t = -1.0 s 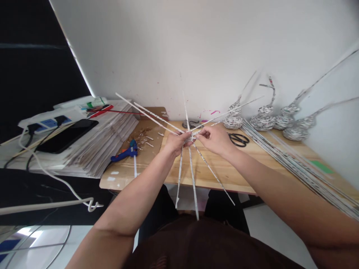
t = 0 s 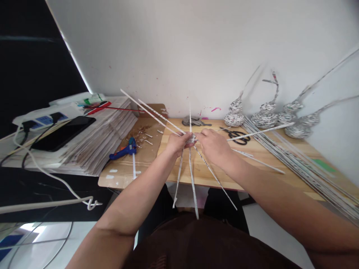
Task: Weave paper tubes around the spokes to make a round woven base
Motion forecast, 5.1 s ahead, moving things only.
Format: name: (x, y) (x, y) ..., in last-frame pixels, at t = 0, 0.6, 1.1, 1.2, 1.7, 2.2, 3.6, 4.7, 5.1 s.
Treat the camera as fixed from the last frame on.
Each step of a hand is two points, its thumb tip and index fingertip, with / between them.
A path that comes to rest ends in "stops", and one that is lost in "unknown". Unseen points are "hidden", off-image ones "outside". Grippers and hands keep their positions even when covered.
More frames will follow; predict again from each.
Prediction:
right hand: (201, 140)/(196, 138) (201, 143)/(194, 135) (197, 133)/(194, 135) (195, 133)/(194, 135) (194, 131)/(197, 133) (195, 131)/(196, 131) (197, 139)/(195, 139) (198, 144)/(195, 144) (196, 137)/(196, 139)

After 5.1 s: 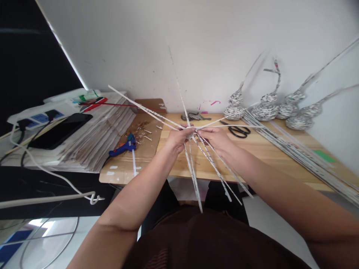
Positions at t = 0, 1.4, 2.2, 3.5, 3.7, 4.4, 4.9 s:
woven paper-tube base with radiating spokes: (192, 134) (199, 143) stops
left hand: (196, 128)/(192, 126) (200, 148)/(199, 142) (200, 147)/(202, 144) stops
right hand: (195, 131)/(195, 133) (200, 139)/(201, 139) (206, 141)/(202, 141) (206, 145)/(206, 141) (207, 148)/(211, 148) (209, 139)/(209, 140) (211, 143)/(203, 143)

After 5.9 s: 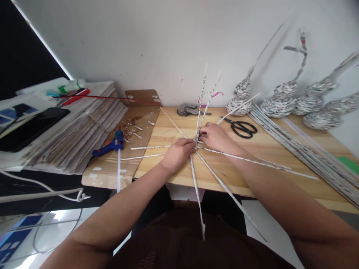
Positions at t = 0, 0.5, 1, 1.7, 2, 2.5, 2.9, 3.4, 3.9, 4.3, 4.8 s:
left hand: (195, 149)/(198, 145) (195, 149)/(198, 145) (196, 149)/(198, 145) (195, 149)/(196, 139) (194, 148)/(196, 137) (194, 148)/(197, 140) (195, 148)/(197, 142) stops
right hand: (200, 137)/(198, 137) (201, 140)/(199, 142) (195, 136)/(197, 139) (195, 134)/(196, 136) (193, 131)/(194, 135) (208, 142)/(204, 144) (209, 135)/(206, 136) (208, 131)/(209, 129) (204, 133)/(203, 135) (207, 132)/(204, 133) (209, 134)/(207, 136)

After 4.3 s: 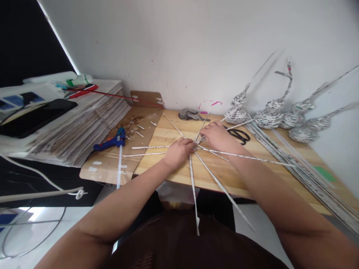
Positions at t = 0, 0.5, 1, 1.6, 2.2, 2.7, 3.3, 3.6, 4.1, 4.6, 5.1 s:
right hand: (206, 136)/(203, 137) (207, 138)/(206, 140) (205, 138)/(205, 139) (201, 143)/(202, 146) (200, 144)/(200, 148) (204, 149)/(199, 152) (199, 151)/(202, 157) (201, 149)/(198, 151) (200, 141)/(193, 138) (201, 147)/(199, 144) (201, 148)/(202, 144)

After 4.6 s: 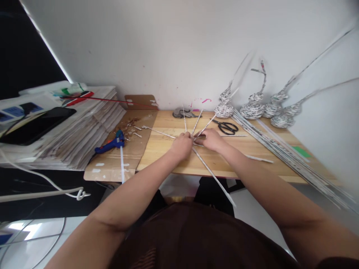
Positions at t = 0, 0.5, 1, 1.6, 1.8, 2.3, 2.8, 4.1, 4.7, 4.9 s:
right hand: (196, 140)/(194, 138) (197, 141)/(197, 138) (207, 140)/(205, 139) (206, 140)/(203, 141) (205, 139)/(205, 141) (205, 139)/(203, 139) (200, 136)/(196, 135) (201, 146)/(197, 148) stops

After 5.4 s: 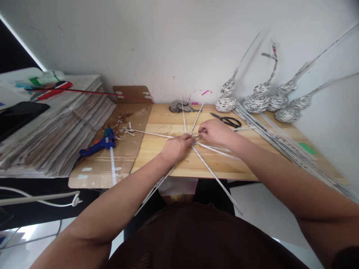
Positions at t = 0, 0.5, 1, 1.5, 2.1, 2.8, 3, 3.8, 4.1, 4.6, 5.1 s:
right hand: (201, 134)/(199, 136) (199, 136)/(199, 139) (200, 144)/(199, 147) (204, 147)/(202, 148) (214, 145)/(207, 145) (207, 148)/(205, 152) (206, 150)/(205, 150) (205, 146)/(199, 144) (201, 146)/(201, 144) (200, 142)/(199, 143) (202, 139)/(202, 140)

